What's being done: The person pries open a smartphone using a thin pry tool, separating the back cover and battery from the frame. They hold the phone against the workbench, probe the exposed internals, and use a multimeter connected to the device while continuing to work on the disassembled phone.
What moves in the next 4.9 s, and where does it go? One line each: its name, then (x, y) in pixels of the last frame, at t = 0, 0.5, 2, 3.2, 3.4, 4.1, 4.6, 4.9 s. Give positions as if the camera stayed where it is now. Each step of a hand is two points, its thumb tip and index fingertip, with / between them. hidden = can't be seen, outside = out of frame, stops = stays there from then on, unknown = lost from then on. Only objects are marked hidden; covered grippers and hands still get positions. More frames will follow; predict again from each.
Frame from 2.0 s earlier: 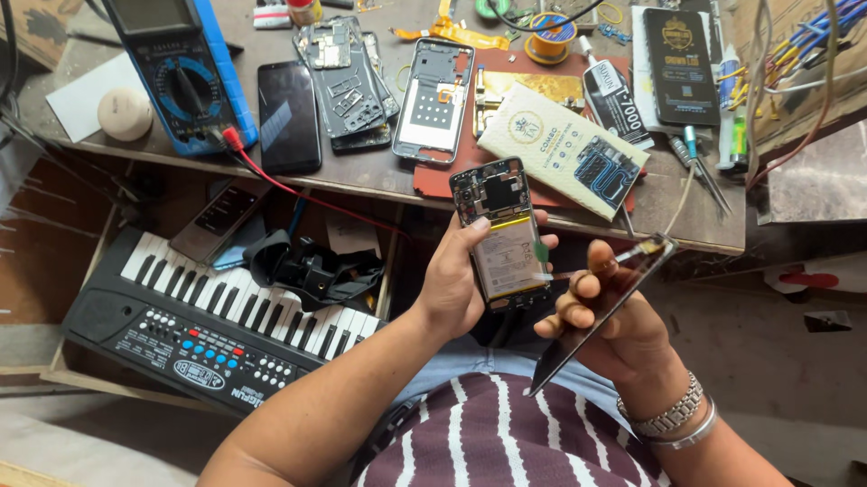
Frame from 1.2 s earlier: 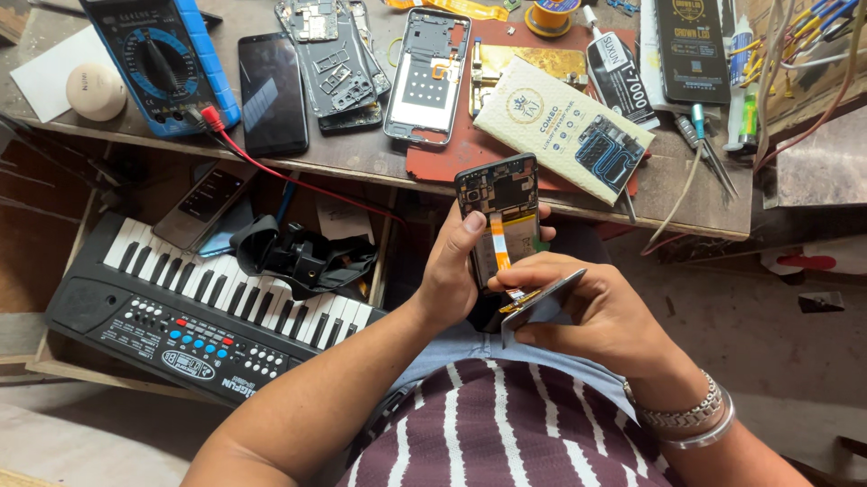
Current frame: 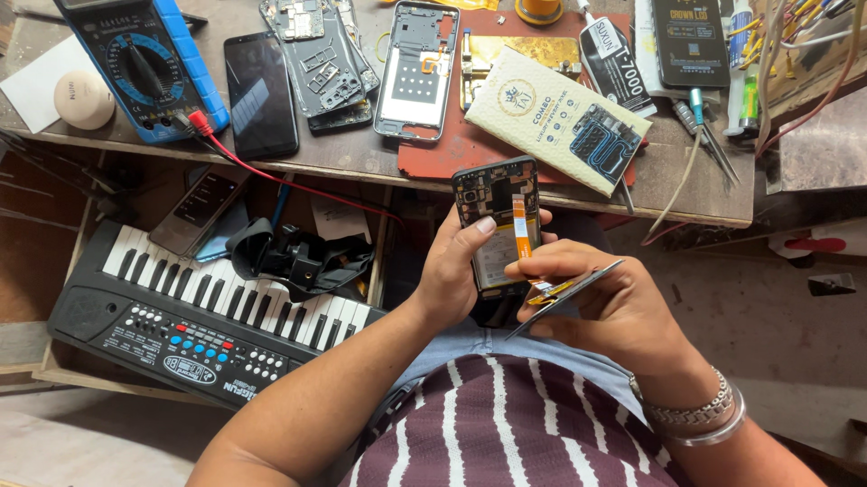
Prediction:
opened smartphone body with exposed board: (500, 226) (514, 230) (517, 237) (520, 236) (519, 236) (522, 241) (510, 242) (497, 231)
black replacement display panel with flex cable: (566, 296) (568, 299) (546, 310) (541, 307) (541, 307) (553, 313) (536, 318) (542, 306)
left hand: (487, 221)/(516, 191) (499, 230)/(507, 186) (501, 249)/(490, 175) (504, 254)/(502, 177) (505, 256)/(502, 180) (509, 252)/(505, 189) (499, 234)/(509, 199) (489, 220)/(501, 194)
right hand: (536, 328)/(522, 269) (549, 340)/(527, 277) (537, 348)/(512, 242) (545, 337)/(512, 234) (545, 337)/(513, 234) (557, 346)/(523, 245) (530, 350)/(526, 259) (525, 337)/(536, 244)

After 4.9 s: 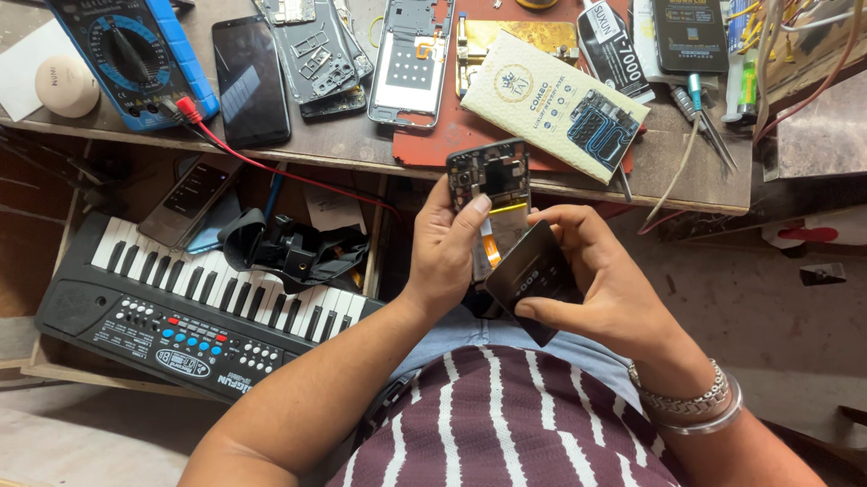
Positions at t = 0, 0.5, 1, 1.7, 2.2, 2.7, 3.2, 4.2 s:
opened smartphone body with exposed board: (490, 210) (466, 209) (457, 199) (473, 216) (458, 215) (433, 208) (442, 209) (435, 211)
black replacement display panel with flex cable: (534, 281) (508, 272) (506, 270) (528, 240) (510, 229) (498, 215) (506, 213) (505, 212)
cream COMBO display box: (555, 106) (555, 106) (555, 106) (555, 106) (555, 106) (555, 106) (555, 106) (538, 148)
thin flat metal pry tool: (625, 184) (625, 184) (625, 184) (625, 184) (625, 184) (625, 184) (677, 158) (608, 197)
left hand: (483, 198)/(494, 173) (484, 200)/(471, 170) (473, 183)/(469, 157) (408, 168)/(494, 151) (480, 205)/(477, 144) (442, 194)/(445, 136) stops
right hand: (517, 311)/(528, 221) (480, 318)/(508, 222) (476, 319)/(504, 220) (510, 259)/(539, 167) (492, 252)/(512, 191) (627, 190)/(650, 170) (694, 178)/(707, 174) (649, 160)/(658, 149)

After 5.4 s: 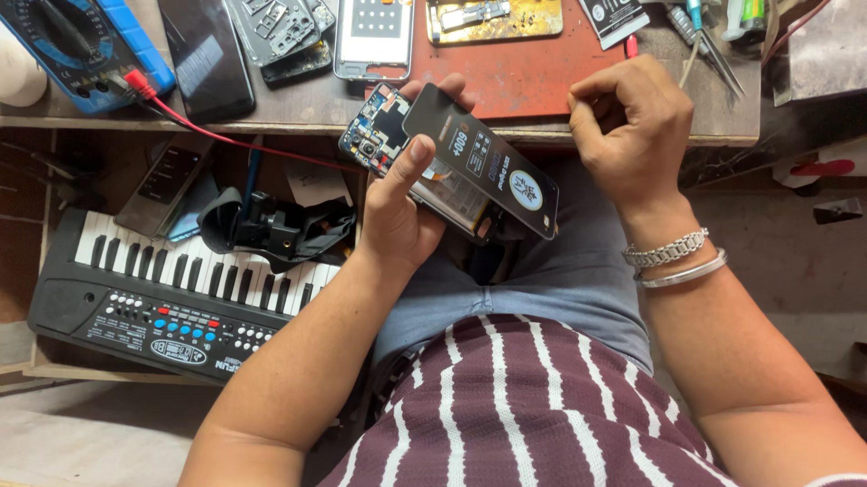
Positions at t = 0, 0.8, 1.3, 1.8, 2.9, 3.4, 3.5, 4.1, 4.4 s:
opened smartphone body with exposed board: (417, 165) (418, 229) (418, 214) (419, 188) (417, 193) (409, 190) (410, 191) (400, 190) (397, 188)
black replacement display panel with flex cable: (481, 160) (484, 227) (486, 214) (488, 184) (487, 188) (478, 184) (477, 184) (468, 179) (467, 173)
long steel tweezers: (718, 64) (718, 64) (718, 64) (709, 73) (796, 73) (772, 72) (791, 71) (553, 386) (557, 389)
left hand: (422, 145)/(421, 82) (425, 212)/(418, 148) (425, 196)/(418, 132) (423, 168)/(419, 105) (422, 170)/(416, 110) (416, 171)/(406, 106) (421, 177)/(406, 107) (383, 161)/(392, 108) (375, 162)/(392, 109)
right hand: (583, 96)/(584, 100) (582, 146)/(585, 148) (764, 96)/(766, 101) (764, 96)/(792, 88) outside (816, 99)/(834, 82) (848, 102)/outside (563, 423)/(548, 411) (561, 475)/(552, 453)

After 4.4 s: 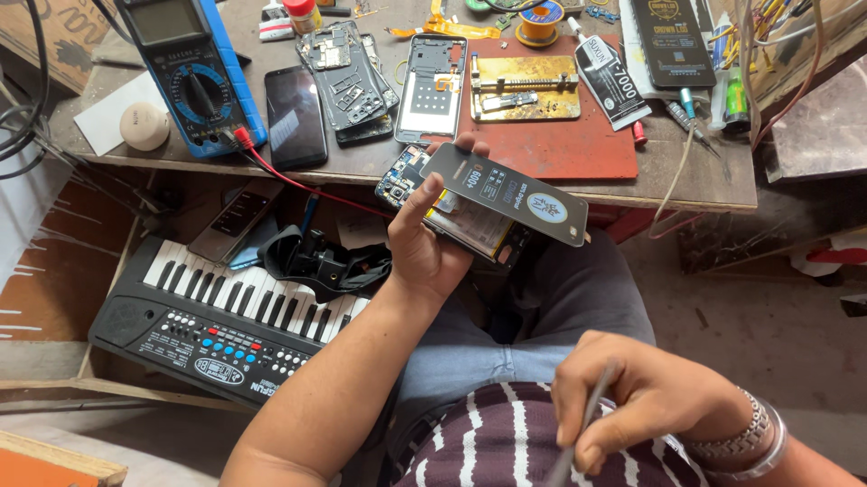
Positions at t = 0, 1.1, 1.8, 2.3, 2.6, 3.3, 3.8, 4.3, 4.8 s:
long steel tweezers: (583, 426) (472, 260) (495, 286) stops
left hand: (434, 179)/(447, 146) (436, 181)/(444, 144) (479, 209)/(448, 147) stops
right hand: (590, 460)/(580, 443) (454, 265)/(473, 259) (469, 286)/(495, 279) stops

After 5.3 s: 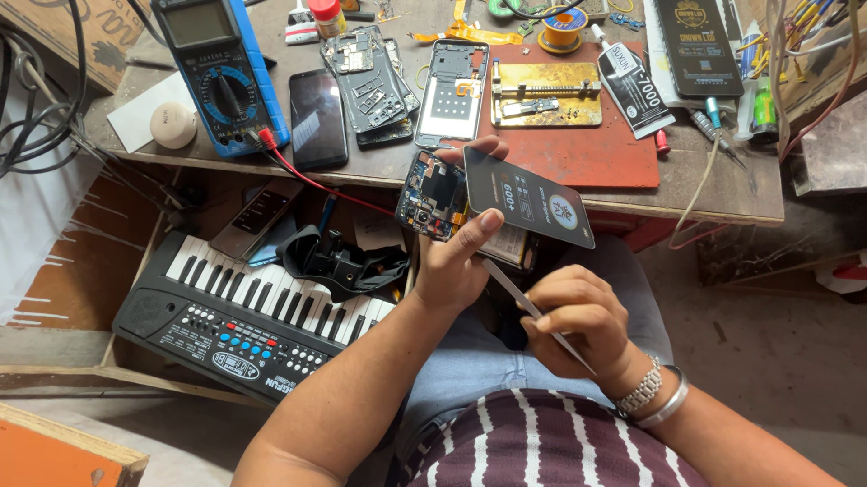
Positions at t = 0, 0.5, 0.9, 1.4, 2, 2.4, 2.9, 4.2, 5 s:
opened smartphone body with exposed board: (463, 210) (466, 212) (492, 231) (491, 233) (493, 250) (496, 253) (496, 252) stops
black replacement display panel with flex cable: (527, 198) (530, 202) (555, 235) (557, 248) (544, 279) (545, 282) (545, 281) (542, 272) (543, 272)
long steel tweezers: (539, 318) (655, 266) (661, 196) (648, 206) (653, 248) (657, 253) (657, 252) hidden hidden
left hand: (493, 218)/(463, 153) (493, 219)/(467, 154) (527, 263)/(519, 176) (519, 270)/(527, 181) (487, 292)/(518, 203) (488, 294)/(527, 200) (491, 297)/(523, 209) (486, 279)/(521, 190) (487, 282)/(521, 190)
right hand: (518, 314)/(547, 314) (652, 283)/(623, 254) (686, 231)/(632, 200) (684, 242)/(611, 207) (696, 307)/(613, 260) (699, 306)/(618, 267) (697, 305)/(617, 266) outside/(833, 482) outside

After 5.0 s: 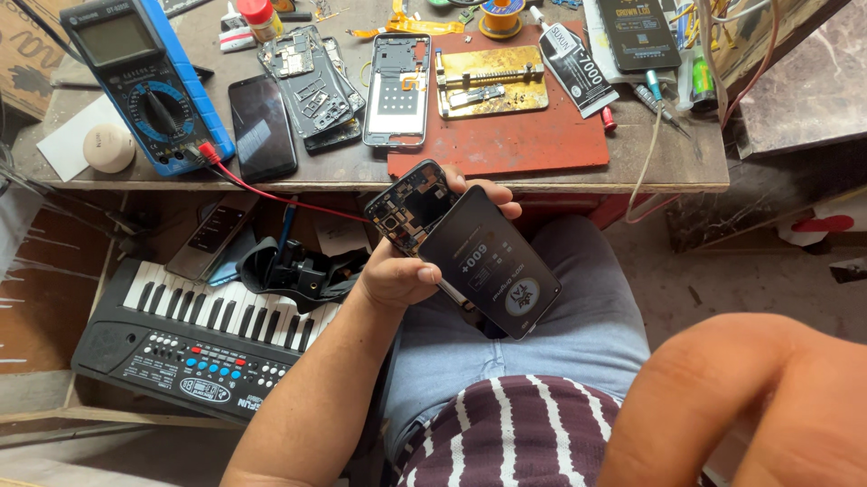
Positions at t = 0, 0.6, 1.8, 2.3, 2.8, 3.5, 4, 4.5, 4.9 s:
opened smartphone body with exposed board: (436, 242) (437, 241) (432, 233) (427, 227) (427, 224) (432, 213) (432, 209) (481, 176) (539, 126)
black replacement display panel with flex cable: (489, 262) (490, 262) (489, 251) (485, 243) (481, 242) (496, 219) (486, 211) (519, 174) (567, 116)
long steel tweezers: hidden hidden (743, 180) (636, 118) (611, 63) (605, 71) stops
left hand: (433, 278)/(460, 182) (436, 278)/(460, 182) (430, 260)/(452, 171) (429, 252)/(449, 164) (424, 246)/(446, 163) (449, 237)/(445, 154) (449, 226)/(440, 148) (479, 194)/(457, 121) (501, 162)/(475, 110)
right hand: outside/(752, 474) outside/(754, 457) (728, 178)/(703, 203) (625, 120)/(641, 102) (611, 69)/(617, 60) (492, 299)/(525, 173) (475, 287)/(506, 176) (527, 239)/(541, 123) (595, 163)/(583, 60)

